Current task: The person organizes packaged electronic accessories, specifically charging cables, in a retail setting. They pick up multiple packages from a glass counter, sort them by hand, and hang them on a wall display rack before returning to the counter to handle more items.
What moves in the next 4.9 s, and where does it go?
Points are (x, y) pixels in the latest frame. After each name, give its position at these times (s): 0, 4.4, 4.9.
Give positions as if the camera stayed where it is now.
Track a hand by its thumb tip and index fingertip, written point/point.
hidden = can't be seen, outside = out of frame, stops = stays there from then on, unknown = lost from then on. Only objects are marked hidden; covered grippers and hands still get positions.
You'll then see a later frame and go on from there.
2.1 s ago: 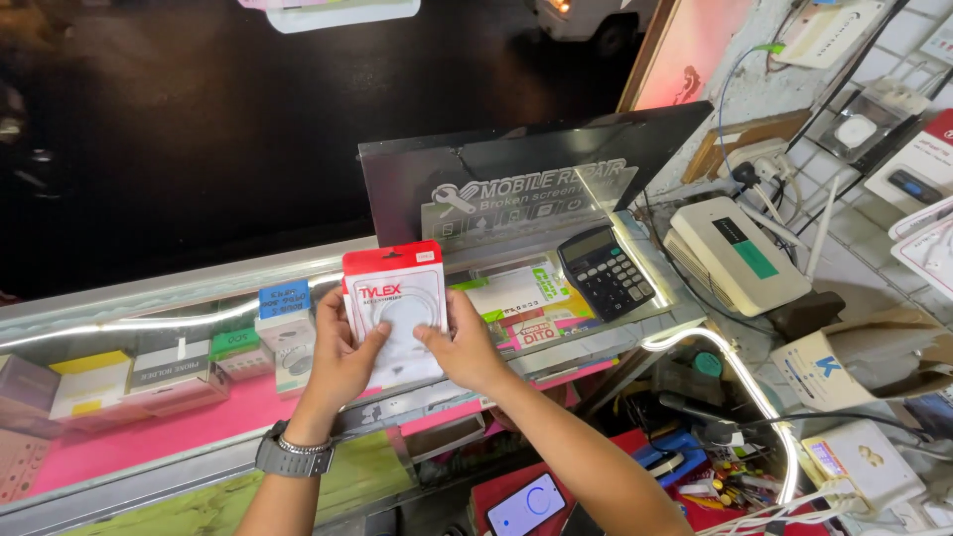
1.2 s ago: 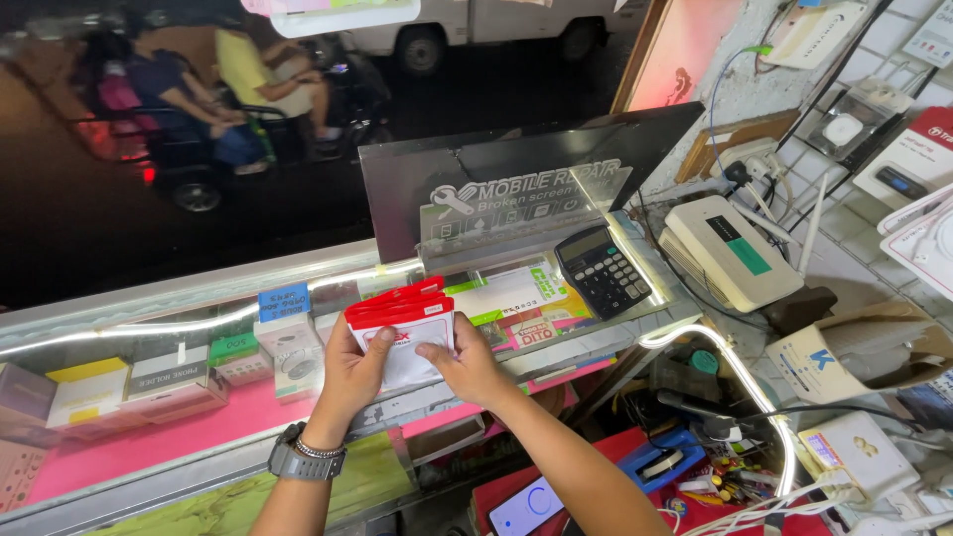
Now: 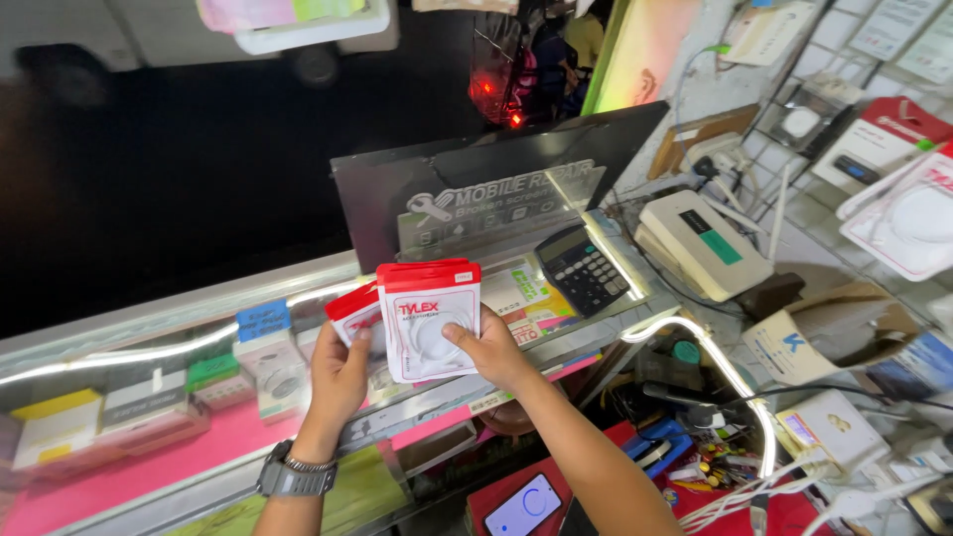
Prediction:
stack of red-topped Tylex white cable packages: (432, 320) (923, 195) (902, 199)
red-topped Tylex black cable package: (362, 323) hidden (393, 326)
left hand: (365, 328)/(360, 307) (433, 290)/(432, 264) (394, 349)/(389, 328)
right hand: (442, 329)/(444, 309) (935, 170)/outside (517, 317)/(518, 293)

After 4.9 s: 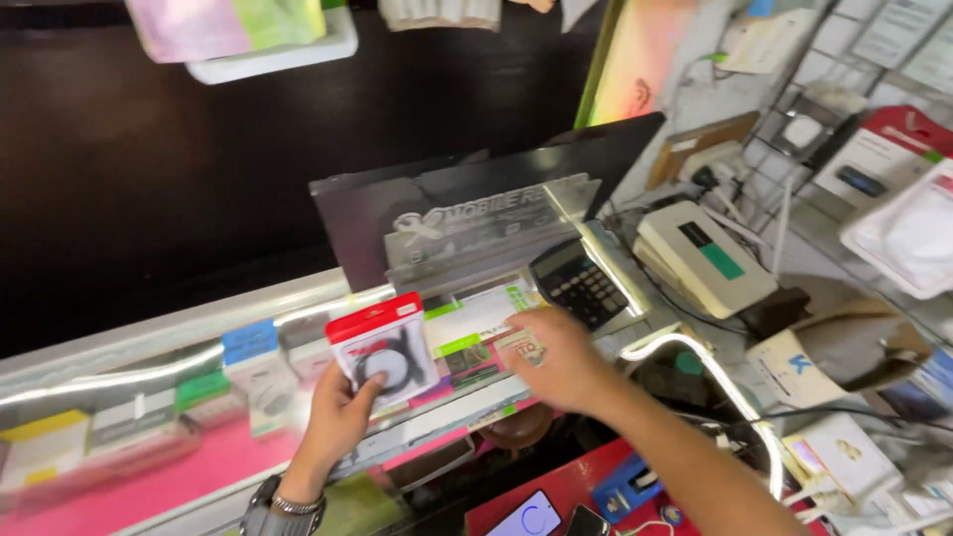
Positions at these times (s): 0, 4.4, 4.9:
red-topped Tylex black cable package: (383, 354) (941, 283) (941, 283)
left hand: (383, 378)/(379, 355) (415, 432)/(426, 374) (416, 428)/(427, 368)

